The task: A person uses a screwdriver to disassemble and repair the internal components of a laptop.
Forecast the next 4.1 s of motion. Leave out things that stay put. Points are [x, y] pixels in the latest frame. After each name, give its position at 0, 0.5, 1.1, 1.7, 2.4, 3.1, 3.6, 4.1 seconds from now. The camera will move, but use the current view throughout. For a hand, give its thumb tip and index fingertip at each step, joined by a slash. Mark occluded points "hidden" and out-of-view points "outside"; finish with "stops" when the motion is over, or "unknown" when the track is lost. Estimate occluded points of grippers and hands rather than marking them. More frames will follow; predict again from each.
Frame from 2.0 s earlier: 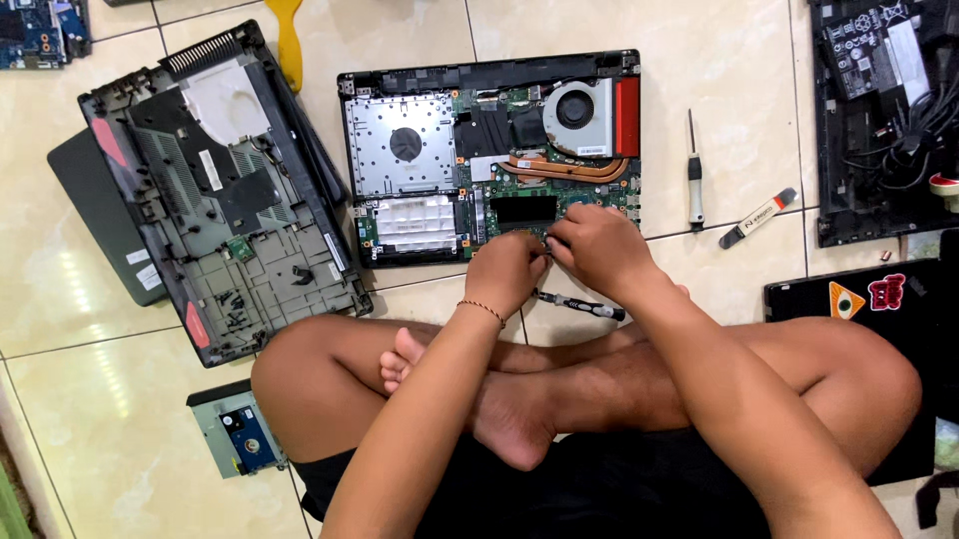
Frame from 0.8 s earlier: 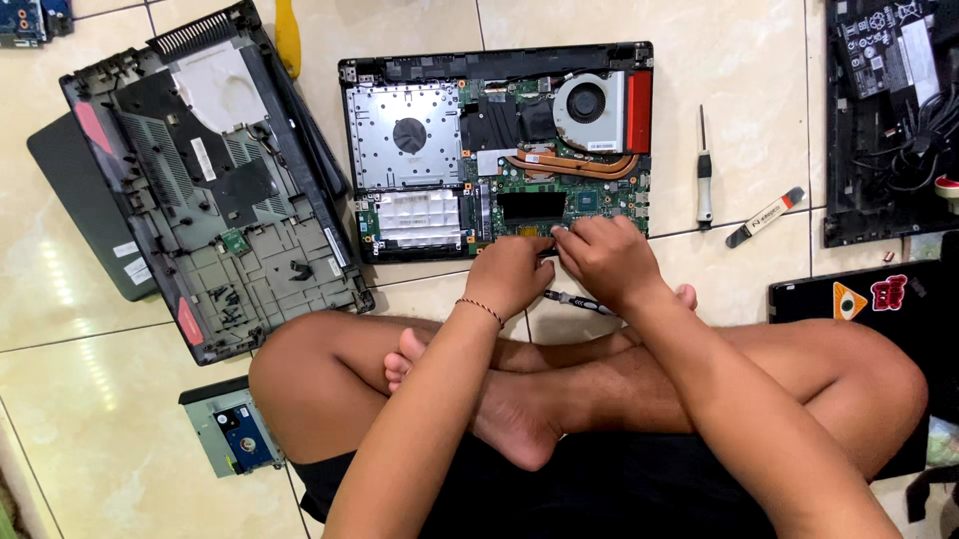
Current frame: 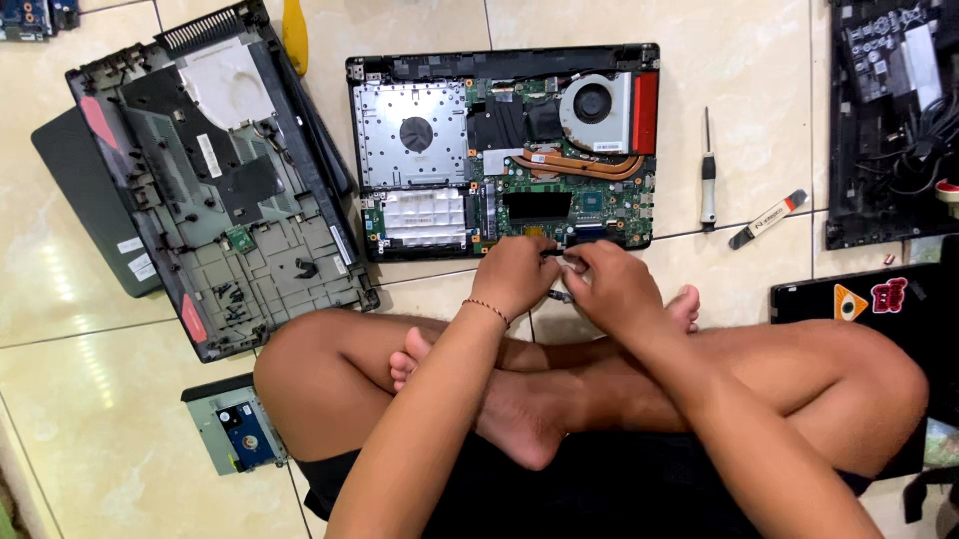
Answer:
ribbon cable with blue tab: [557, 253] [556, 247] [555, 249] [554, 249] [566, 245] [589, 237] [607, 234] [588, 231]
left hand: [550, 259]/[551, 249] [548, 263]/[557, 245] [548, 263]/[556, 241] [547, 265]/[554, 243] [547, 264]/[553, 244] [565, 252]/[572, 229] [585, 217]/[581, 225] [570, 227]/[567, 228]
right hand: [567, 264]/[570, 254] [563, 256]/[563, 241] [564, 244]/[567, 235] [563, 240]/[571, 230] [593, 245]/[584, 227] [603, 246]/[606, 241] [609, 248]/[619, 248] [605, 232]/[609, 235]

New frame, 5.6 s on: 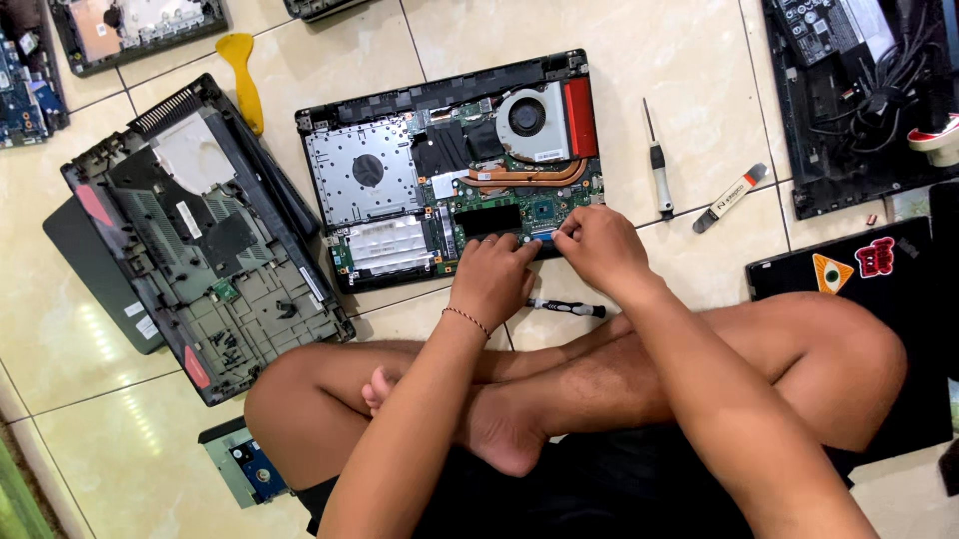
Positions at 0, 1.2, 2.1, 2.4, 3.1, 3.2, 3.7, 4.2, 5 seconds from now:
ribbon cable with blue tab: [544, 237] [547, 236] [544, 236] [545, 235] [542, 235] [541, 235] [557, 234] stops
left hand: [527, 271]/[538, 247] [533, 268]/[539, 246] [532, 269]/[530, 249] [534, 269]/[530, 246] [537, 271]/[533, 247] [536, 271]/[533, 247] [543, 263]/[538, 240] [555, 228]/[549, 232] [549, 235]/[548, 237]
right hand: [560, 235]/[565, 237] [569, 231]/[568, 225] [559, 236]/[566, 238] [559, 236]/[564, 233] [559, 238]/[555, 228] [558, 238]/[553, 230] [587, 238]/[573, 225] [577, 243]/[576, 240] [573, 236]/[573, 232]

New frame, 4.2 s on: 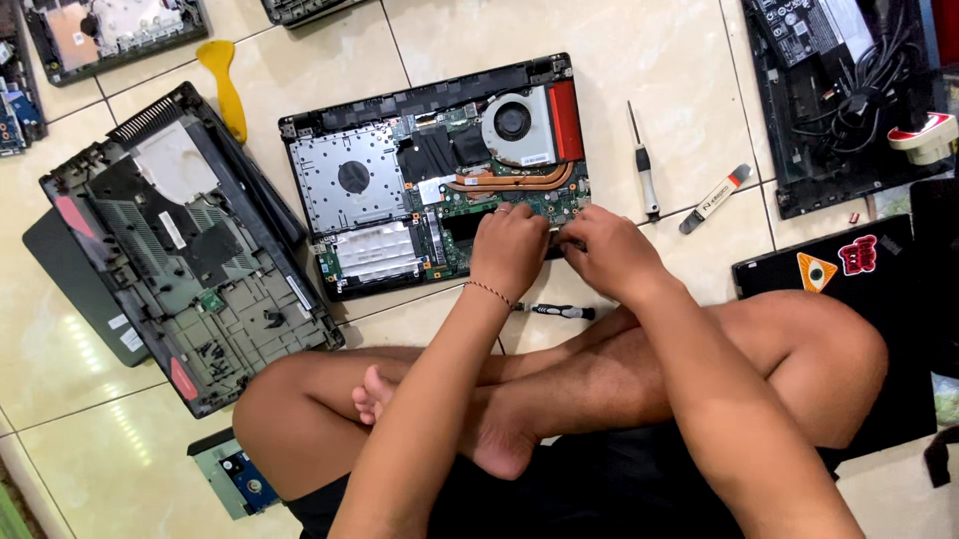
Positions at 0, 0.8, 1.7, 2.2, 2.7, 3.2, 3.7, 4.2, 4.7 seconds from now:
left hand: [543, 233]/[537, 236] [537, 239]/[537, 242] [552, 249]/[550, 239] [547, 263]/[552, 242] [542, 280]/[553, 242] [543, 280]/[552, 242] [540, 275]/[549, 242] [544, 273]/[551, 244] [544, 281]/[551, 243]

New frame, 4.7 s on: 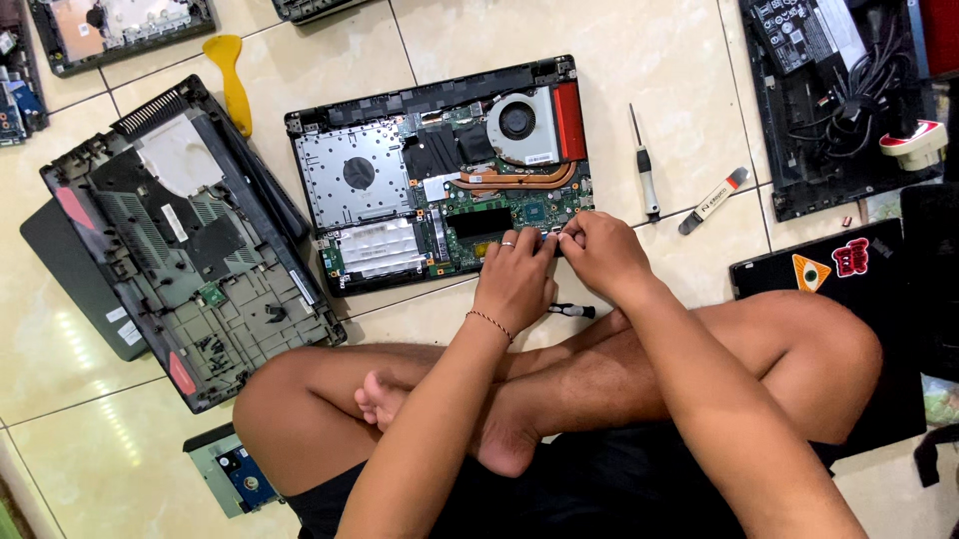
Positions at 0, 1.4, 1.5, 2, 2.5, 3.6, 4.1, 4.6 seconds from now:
left hand: [545, 279]/[553, 241] [539, 261]/[544, 245] [536, 255]/[541, 244] [498, 217]/[496, 191] [509, 221]/[515, 188] [503, 213]/[504, 183] [504, 209]/[505, 185] [508, 206]/[508, 184]
right hand: [564, 239]/[567, 238] [577, 251]/[567, 226] [587, 233]/[580, 207] [577, 212]/[580, 183] [528, 183]/[528, 177] [520, 171]/[531, 164] [524, 173]/[531, 169] [517, 171]/[525, 171]

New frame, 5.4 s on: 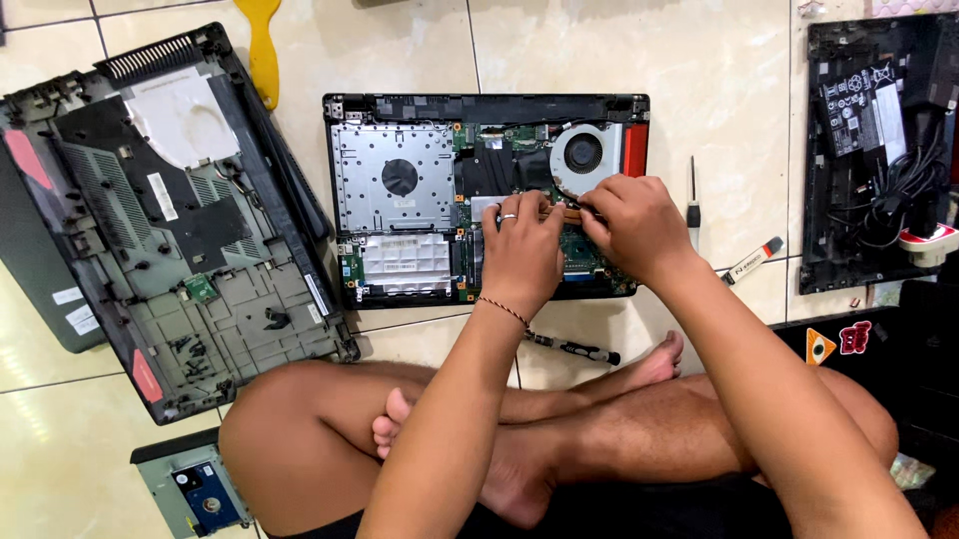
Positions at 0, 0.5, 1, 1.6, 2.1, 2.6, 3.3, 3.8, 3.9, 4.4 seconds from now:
left hand: [550, 244]/[559, 211] [550, 244]/[559, 210] [551, 245]/[561, 211] [552, 239]/[558, 212] [572, 214]/[571, 207] [567, 216]/[570, 213] [556, 202]/[564, 198] [541, 193]/[553, 187] stops

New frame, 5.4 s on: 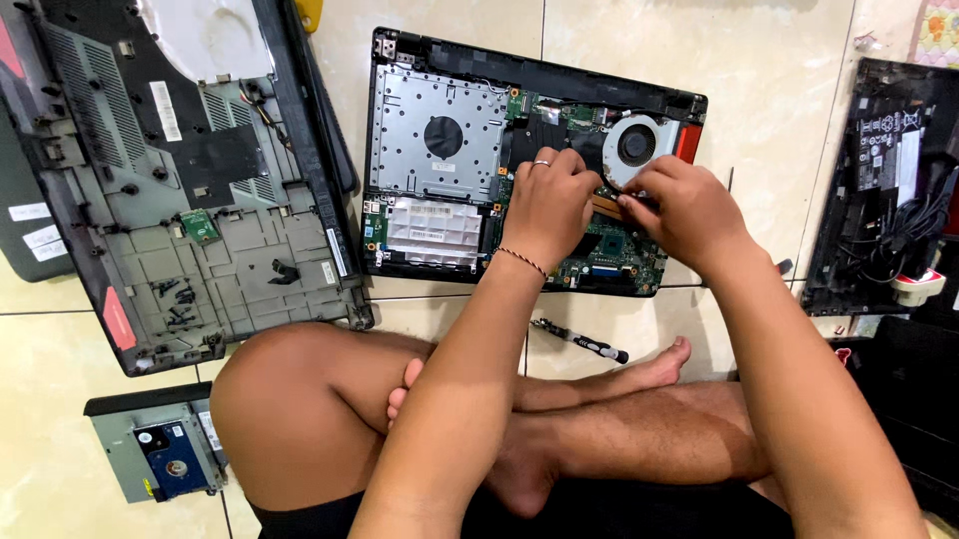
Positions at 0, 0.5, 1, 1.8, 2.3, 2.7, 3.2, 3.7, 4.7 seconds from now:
left hand: [583, 195]/[591, 189] [593, 201]/[596, 195] [593, 201]/[594, 193] [591, 202]/[593, 193] [593, 200]/[595, 192] [592, 201]/[593, 193] [594, 202]/[597, 200] [598, 203]/[598, 206] [610, 237]/[621, 203]
right hand: [628, 201]/[631, 193] [626, 200]/[629, 196] [626, 193]/[633, 196] [624, 198]/[634, 196] [622, 195]/[634, 196] [625, 197]/[629, 198] [626, 217]/[631, 207] [625, 220]/[616, 203] [702, 287]/[705, 252]

